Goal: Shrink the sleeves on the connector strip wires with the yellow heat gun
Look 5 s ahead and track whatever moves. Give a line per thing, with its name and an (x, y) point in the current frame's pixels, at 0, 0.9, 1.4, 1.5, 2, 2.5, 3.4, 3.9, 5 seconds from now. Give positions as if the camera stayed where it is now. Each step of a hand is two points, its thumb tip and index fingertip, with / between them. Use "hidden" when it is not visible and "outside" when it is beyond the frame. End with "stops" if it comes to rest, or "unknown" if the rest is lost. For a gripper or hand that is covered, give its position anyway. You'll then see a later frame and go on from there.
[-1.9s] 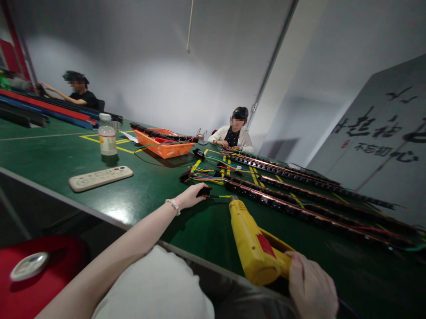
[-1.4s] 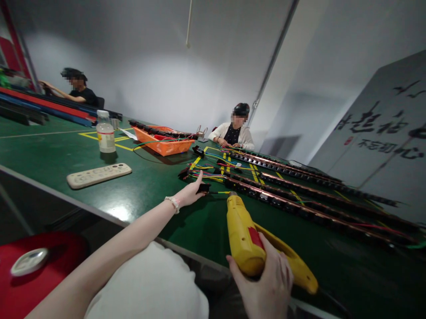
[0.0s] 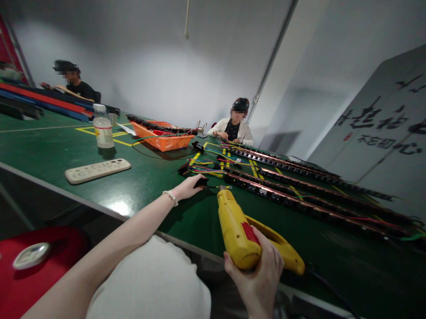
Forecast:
yellow heat gun: (243, 234) (248, 230) (229, 232) (226, 233) (228, 234) (247, 234) (238, 235) (221, 235) (254, 232)
right hand: (227, 250)/(255, 230) (228, 241)/(260, 226) (210, 248)/(243, 228) (206, 250)/(238, 229) (209, 253)/(241, 230) (230, 248)/(261, 230) (217, 249)/(252, 231) (201, 256)/(233, 231) (236, 243)/(269, 229)

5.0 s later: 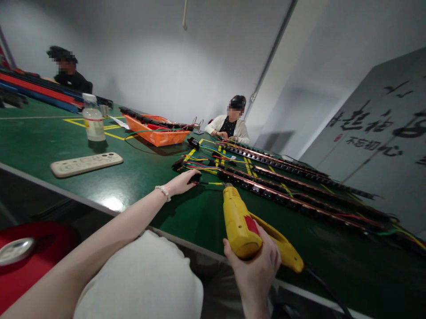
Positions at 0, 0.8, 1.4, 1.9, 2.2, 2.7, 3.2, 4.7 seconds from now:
yellow heat gun: (245, 227) (226, 229) (217, 229) (234, 227) (241, 226) (237, 225) (220, 227) (239, 224)
right hand: (227, 237)/(260, 224) (203, 244)/(238, 227) (197, 247)/(229, 226) (215, 241)/(247, 224) (221, 238)/(253, 223) (217, 237)/(250, 224) (199, 246)/(233, 225) (220, 237)/(252, 223)

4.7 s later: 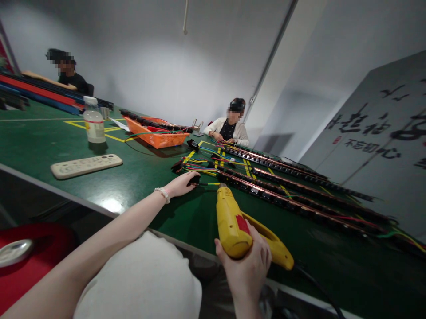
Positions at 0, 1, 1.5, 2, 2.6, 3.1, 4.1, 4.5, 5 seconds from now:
yellow heat gun: (238, 226) (213, 228) (231, 227) (238, 224) (226, 228) (212, 231) (238, 224) (239, 224) (235, 223)
right hand: (218, 239)/(250, 224) (192, 249)/(224, 225) (212, 243)/(243, 224) (220, 237)/(251, 222) (205, 244)/(239, 225) (191, 252)/(224, 227) (220, 240)/(251, 222) (223, 242)/(252, 221) (265, 239)/(261, 236)

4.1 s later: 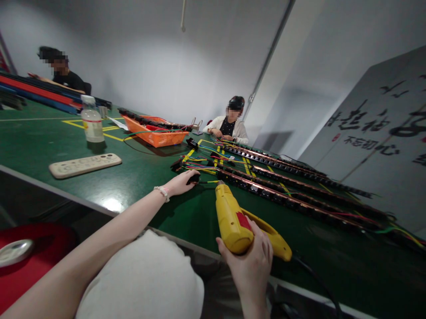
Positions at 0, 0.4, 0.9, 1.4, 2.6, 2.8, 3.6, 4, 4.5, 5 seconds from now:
yellow heat gun: (238, 222) (239, 222) (235, 220) (215, 222) (233, 220) (235, 218) (223, 219) (203, 221) (206, 226) (226, 221)
right hand: (220, 237)/(250, 219) (222, 239)/(251, 218) (264, 236)/(261, 233) (229, 244)/(244, 235) (247, 243)/(260, 231) (248, 242)/(263, 231) (234, 244)/(254, 235) (216, 244)/(234, 231) (222, 246)/(237, 231) (239, 245)/(254, 231)

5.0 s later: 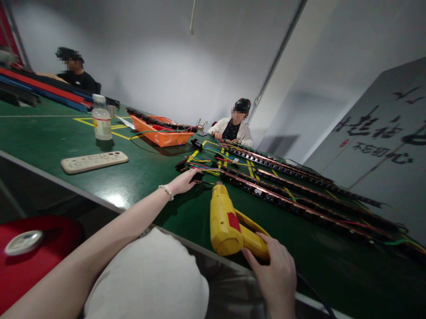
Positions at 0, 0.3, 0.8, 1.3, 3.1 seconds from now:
yellow heat gun: (230, 223) (239, 221) (243, 220) (243, 221) (238, 230)
black connector strip with colored wires: (300, 201) (297, 202) (296, 201) (295, 202) (284, 185)
left hand: (196, 182)/(203, 175) (195, 182)/(202, 174) (183, 172)/(186, 166) (168, 162)/(168, 156) (226, 133)/(226, 131)
right hand: (242, 248)/(258, 235) (253, 246)/(268, 237) (256, 246)/(271, 237) (256, 246)/(272, 236) (262, 255)/(273, 241)

